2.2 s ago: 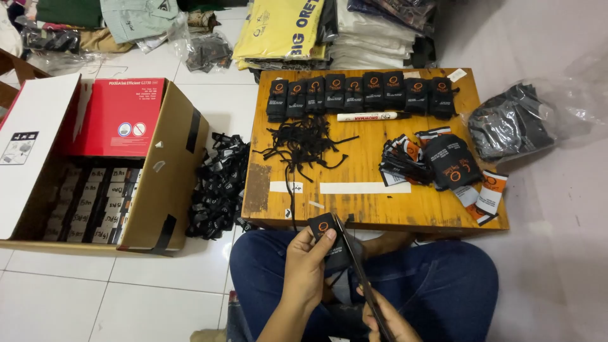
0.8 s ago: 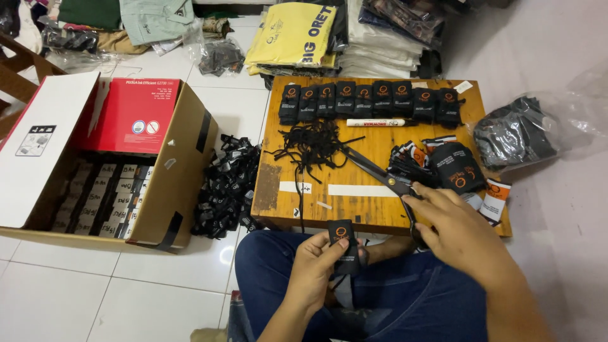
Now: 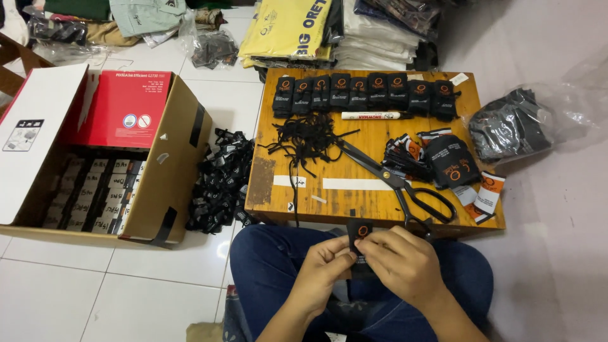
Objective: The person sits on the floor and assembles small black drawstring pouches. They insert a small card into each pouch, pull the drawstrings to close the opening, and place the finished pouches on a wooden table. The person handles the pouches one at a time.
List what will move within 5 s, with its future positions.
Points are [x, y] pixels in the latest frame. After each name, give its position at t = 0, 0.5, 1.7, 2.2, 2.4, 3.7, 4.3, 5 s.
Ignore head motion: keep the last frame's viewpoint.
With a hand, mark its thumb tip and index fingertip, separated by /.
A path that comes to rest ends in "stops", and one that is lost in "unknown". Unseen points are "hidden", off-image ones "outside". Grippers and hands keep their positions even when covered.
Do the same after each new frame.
left hand: [355, 255]/[366, 238] [349, 243]/[359, 256] [353, 248]/[360, 233] [349, 245]/[359, 234] [350, 244]/[359, 236] [351, 248]/[357, 236] [353, 247]/[363, 237] [351, 248]/[367, 234]
right hand: [365, 247]/[360, 244] [362, 248]/[357, 244] [371, 247]/[366, 235] [373, 249]/[373, 244] [373, 250]/[373, 243] [371, 252]/[373, 249] [369, 252]/[376, 242] [363, 266]/[375, 250]

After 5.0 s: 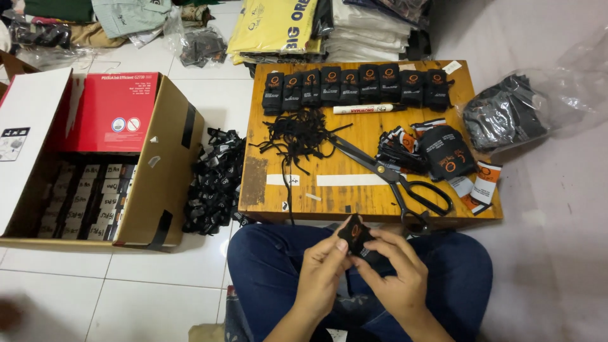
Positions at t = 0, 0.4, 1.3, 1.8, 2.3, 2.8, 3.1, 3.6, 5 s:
small stack of black pouches with orange logo: [360, 239] [359, 243] [366, 253] [371, 258] [377, 256] [380, 259] [378, 258] [379, 253] [467, 67]
left hand: [344, 244]/[360, 229] [336, 234]/[347, 224] [356, 258]/[356, 245] [365, 264]/[361, 251] [371, 272]/[366, 257] [376, 277]/[370, 264] [370, 271]/[360, 261] [369, 261]/[365, 252] [299, 260]/[298, 254]
right hand: [357, 262]/[369, 245] [360, 269]/[379, 233] [383, 260]/[398, 238] [380, 263]/[403, 247] [384, 262]/[403, 250] [390, 259]/[401, 252] [390, 261]/[400, 258] [396, 253]/[420, 238] [474, 90]/[485, 74]

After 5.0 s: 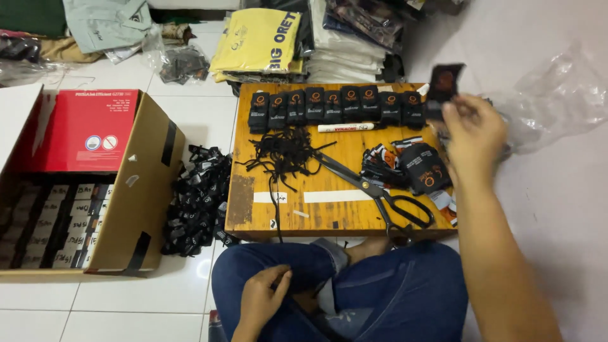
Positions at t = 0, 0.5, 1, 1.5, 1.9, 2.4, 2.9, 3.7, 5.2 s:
small stack of black pouches with orange logo: [441, 91] [409, 107] stops
black pouch with orange logo: hidden hidden [436, 178] [403, 257] [381, 283] [359, 273] [357, 266] hidden hidden
black pouch with orange logo: hidden hidden hidden hidden [453, 183] [440, 171] [386, 277] [362, 270] [363, 283]
left hand: [288, 275]/[287, 269] [294, 295]/[291, 291] [301, 293]/[292, 289] [320, 280]/[319, 265] [383, 292]/[388, 282] [353, 273]/[367, 272] [354, 272]/[367, 265] [360, 278]/[369, 269] [360, 276]/[361, 274]
right hand: [448, 111]/[456, 98] [421, 116]/[419, 114] [425, 188]/[439, 177] [404, 269]/[402, 262] [425, 272]/[412, 255] [451, 189]/[435, 178] [391, 274]/[392, 261] [365, 271]/[371, 255] [362, 276]/[361, 271]

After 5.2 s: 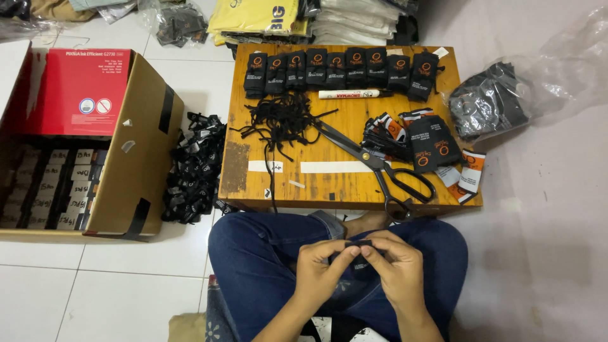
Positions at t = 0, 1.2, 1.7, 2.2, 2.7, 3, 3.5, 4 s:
black pouch with orange logo: [359, 257] [337, 249] [316, 244] [322, 251] [322, 241] [343, 258] [335, 248] [337, 247]
black pouch with orange logo: hidden hidden [447, 139] [447, 150] [369, 282] [374, 268] [359, 246] [377, 259]
left hand: [356, 250]/[359, 248] [339, 232]/[363, 222] [313, 227]/[331, 219] [317, 233]/[339, 227] [351, 250]/[348, 226] [371, 274]/[369, 266] [360, 251]/[358, 251] [331, 229]/[357, 236]
right hand: [360, 250]/[359, 245] [350, 261]/[349, 247] [444, 182]/[455, 180] [445, 171]/[451, 170] [386, 283]/[386, 281] [380, 259]/[379, 252] [360, 263]/[367, 238] [381, 259]/[377, 244]

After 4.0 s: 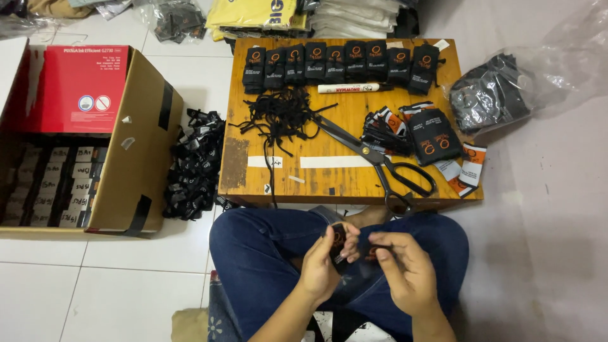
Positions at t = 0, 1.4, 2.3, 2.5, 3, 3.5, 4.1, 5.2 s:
black pouch with orange logo: [377, 255] [351, 253] [330, 239] [330, 240] [331, 242] [340, 244] hidden hidden
black pouch with orange logo: hidden hidden [447, 133] [449, 134] [440, 136] [360, 256] [354, 255] [362, 244]
left hand: [331, 224]/[357, 231] [345, 238]/[367, 229] [320, 219]/[338, 212] [323, 220]/[340, 214] [324, 220]/[345, 217] [328, 223]/[360, 226] [357, 246]/[365, 226] [369, 244]/[373, 227]
right hand: [381, 254]/[377, 240] [354, 246]/[369, 226] [413, 217]/[422, 204] [450, 154]/[454, 148] [439, 158]/[446, 146] [368, 259]/[365, 248] [357, 243]/[356, 232] [361, 240]/[362, 226]

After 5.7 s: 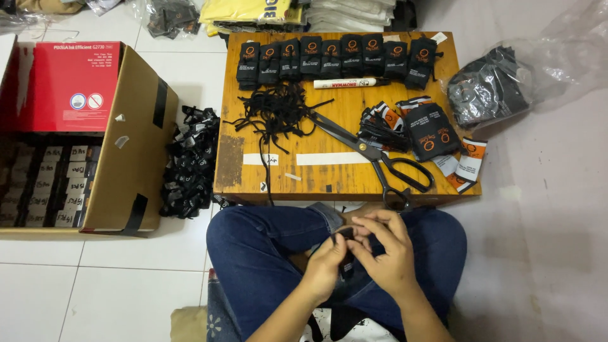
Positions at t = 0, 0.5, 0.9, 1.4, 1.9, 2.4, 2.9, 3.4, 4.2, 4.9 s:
black pouch with orange logo: [345, 253] [324, 245] [327, 249] [325, 243] [333, 241] hidden hidden hidden hidden hidden
black pouch with orange logo: hidden [439, 128] [440, 131] [441, 137] [366, 274] [360, 264] [357, 267] [359, 262] [354, 256] [336, 246]
left hand: [341, 237]/[359, 231] [315, 225]/[338, 209] [313, 228]/[345, 225] [310, 223]/[339, 217] [323, 220]/[352, 219] [349, 237]/[380, 247] [356, 249]/[370, 248] [359, 249]/[375, 243] [350, 239]/[374, 241] [340, 233]/[356, 223]
right hand: [349, 245]/[355, 219] [345, 261]/[350, 227] [428, 156]/[453, 138] [440, 160]/[450, 158] [393, 283]/[379, 287] [366, 262]/[357, 219] [365, 254]/[353, 231] [364, 250]/[356, 230] [366, 249]/[373, 218] [340, 264]/[351, 226]

